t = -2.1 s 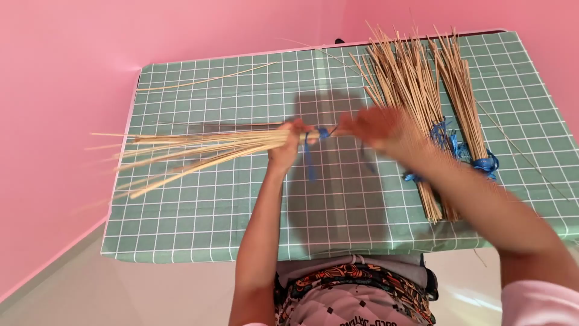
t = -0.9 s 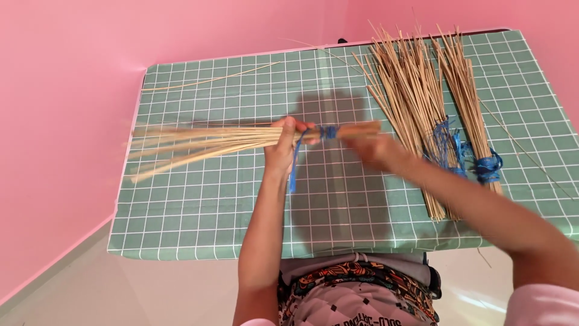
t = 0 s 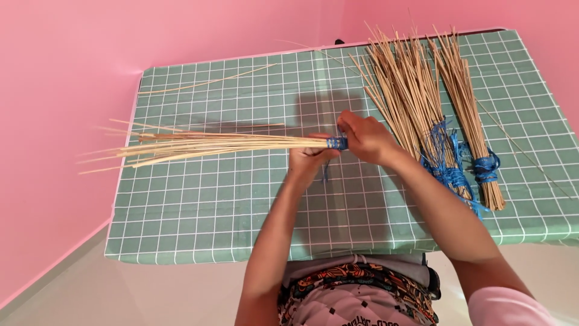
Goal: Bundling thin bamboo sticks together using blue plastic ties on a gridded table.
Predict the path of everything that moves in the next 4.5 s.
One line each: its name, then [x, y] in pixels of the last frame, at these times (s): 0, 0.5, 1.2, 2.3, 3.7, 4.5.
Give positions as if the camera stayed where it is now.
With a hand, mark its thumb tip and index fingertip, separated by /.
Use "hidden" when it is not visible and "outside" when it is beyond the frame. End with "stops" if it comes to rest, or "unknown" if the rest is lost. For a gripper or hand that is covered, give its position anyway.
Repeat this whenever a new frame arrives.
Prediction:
bundle of thin bamboo sticks: [253, 143] [254, 133] [258, 125] [257, 137] [252, 137] [250, 151]
left hand: [339, 153]/[331, 138] [338, 145]/[340, 145] [335, 142]/[341, 140] [341, 150]/[337, 144] [327, 134]/[320, 125] [329, 143]/[326, 137]
right hand: [342, 125]/[342, 132] [345, 121]/[343, 133] [350, 119]/[348, 133] [350, 137]/[349, 140] [334, 140]/[337, 138] [331, 141]/[329, 138]

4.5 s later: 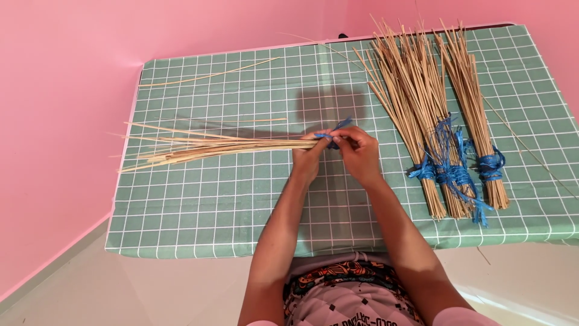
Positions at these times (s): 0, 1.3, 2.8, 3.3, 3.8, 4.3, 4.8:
bundle of thin bamboo sticks: [252, 145] [246, 147] [255, 130] [248, 132] [248, 127] [263, 105] [363, 67]
blue plastic tie: [332, 140] [322, 141] [335, 139] [330, 144] [323, 136] [336, 149] [406, 150]
left hand: [331, 137]/[328, 132] [325, 130]/[324, 137] [338, 135]/[336, 137] [332, 135]/[323, 140] [313, 113]/[312, 127] [336, 122]/[329, 131] [350, 130]/[351, 117]
right hand: [334, 136]/[331, 133] [326, 142]/[326, 133] [343, 141]/[338, 134] [340, 146]/[339, 144] [339, 144]/[344, 146] [339, 160]/[348, 139] [398, 153]/[400, 134]

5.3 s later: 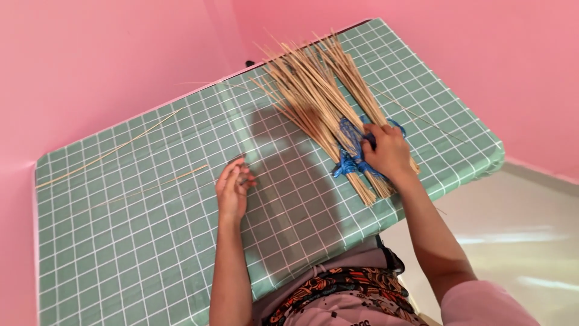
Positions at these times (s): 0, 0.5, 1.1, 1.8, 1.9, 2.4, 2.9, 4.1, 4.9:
bundle of thin bamboo sticks: [364, 98] [366, 96] [356, 70] [186, 205] [188, 208] [188, 218] [172, 228] [159, 227] [192, 204]
blue plastic tie: [396, 129] [396, 135] [399, 122] [251, 149] [259, 155] [274, 155] [289, 154] [361, 118] [383, 129]
left hand: [236, 168]/[242, 160] [247, 168]/[248, 162] [268, 165]/[268, 158] [208, 173]/[210, 170] [215, 178]/[217, 176] [221, 187]/[222, 183] [218, 189]/[222, 186] [208, 192]/[210, 190] [215, 179]/[220, 181]
right hand: [365, 144]/[366, 129] [384, 138]/[393, 132] [380, 114]/[396, 110] [255, 184]/[280, 174] [254, 185]/[271, 161] [263, 165]/[272, 160] [285, 141]/[296, 140] [359, 109]/[354, 102] [399, 134]/[397, 104]

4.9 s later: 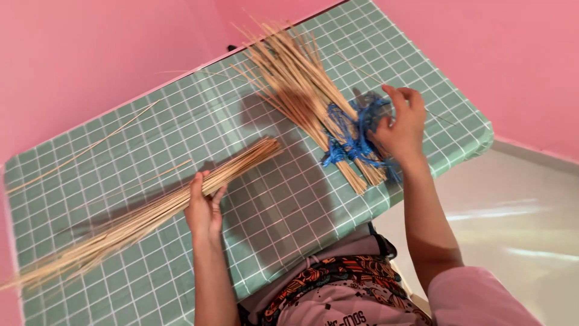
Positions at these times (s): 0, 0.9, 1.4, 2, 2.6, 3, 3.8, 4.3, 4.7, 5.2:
bundle of thin bamboo sticks: [333, 93] [333, 93] [333, 93] [331, 85] [209, 127] [184, 191] [175, 205] [195, 196] [199, 196] hidden
bundle of thin bamboo sticks: [172, 204] [138, 211] [164, 213] [176, 214] [176, 214] [176, 214] [176, 214] hidden hidden hidden
bundle of thin bamboo sticks: [318, 101] [318, 101] [318, 101] [318, 101] [318, 101] [318, 101] [318, 101] [311, 108] [310, 99] [228, 122]
blue plastic tie: hidden hidden hidden hidden hidden [273, 146] [373, 65] [392, 87] stops
blue plastic tie: [371, 113] [386, 115] stops
blue plastic tie: [346, 129] [346, 129] [346, 129] [346, 129] [346, 129] [346, 129] [346, 129] [338, 118] [335, 110] [287, 132]
left hand: [198, 174]/[204, 176] [193, 181]/[206, 181] [216, 188]/[231, 184] [220, 183]/[233, 179] [242, 154]/[239, 137] [207, 169]/[214, 169] [180, 186]/[188, 180] [200, 179]/[220, 186] [208, 181]/[232, 196] [231, 172]/[240, 162]
right hand: [388, 118]/[385, 86] [234, 175]/[218, 165] [242, 190]/[230, 171] [346, 112]/[355, 113] [279, 140]/[282, 129] [267, 153]/[267, 140] [381, 70]/[378, 54] [326, 130]/[336, 116] [327, 123]/[337, 107] [279, 146]/[295, 134]

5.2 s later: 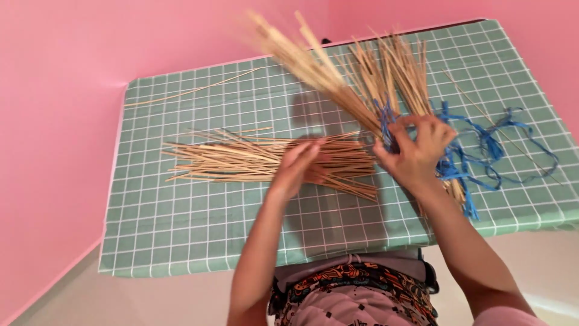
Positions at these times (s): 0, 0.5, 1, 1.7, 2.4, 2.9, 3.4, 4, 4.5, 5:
bundle of thin bamboo sticks: [348, 98] [272, 152] [274, 156] [277, 162] [263, 164] [269, 161] [267, 163] [268, 164] [282, 162] [282, 162]
bundle of thin bamboo sticks: [380, 100] [380, 100] [380, 100] [380, 100] [380, 100] [380, 100] [380, 100] [380, 100] [389, 114] [393, 107]
blue plastic tie: [388, 127] [364, 137] [344, 130] [377, 136] [523, 116] [483, 127] [471, 125] stops
blue plastic tie: [409, 168] [409, 168] [409, 168] [409, 168] [409, 168] [409, 168] [409, 168] [409, 168] [406, 155] [402, 141]
left hand: [317, 147]/[324, 142] [304, 139]/[305, 141] [281, 147]/[283, 141] [283, 158]/[285, 153] [279, 158]/[275, 154] [290, 153]/[289, 153] [291, 150]/[288, 151] [308, 184]/[313, 193] [315, 169]/[318, 179] [322, 159]/[325, 169]
right hand: [373, 138]/[391, 132] [379, 126]/[377, 128] [345, 153]/[351, 141] [361, 130]/[375, 139] [516, 113]/[550, 95] [491, 148]/[515, 114] [298, 171]/[300, 154] [297, 164]/[296, 151] [378, 135]/[385, 131] [391, 141]/[406, 135]

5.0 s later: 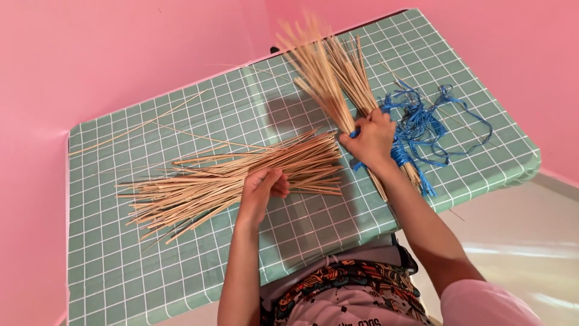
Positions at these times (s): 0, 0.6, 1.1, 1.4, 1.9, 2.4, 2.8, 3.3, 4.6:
bundle of thin bamboo sticks: [337, 107] [239, 138] [233, 167] [246, 170] [243, 181] [238, 185] [241, 184] [214, 187] [220, 190]
blue plastic tie: [354, 136] [317, 148] [298, 123] [311, 131] [323, 130] [344, 124] [365, 119] [472, 93] [444, 93]
left hand: [280, 170]/[286, 178] [282, 128]/[283, 130] [249, 155]/[248, 149] [251, 157]/[256, 157] [248, 168]/[252, 169] [252, 169]/[256, 169] [250, 170]/[254, 170] [210, 180]/[210, 182] [234, 172]/[240, 170]
right hand: [345, 137]/[357, 129] [304, 151]/[308, 139] [358, 127]/[360, 125] [300, 152]/[309, 151] [315, 131]/[328, 144] [339, 126]/[343, 137] [355, 114]/[358, 129] [459, 79]/[455, 88] [457, 101]/[459, 100]

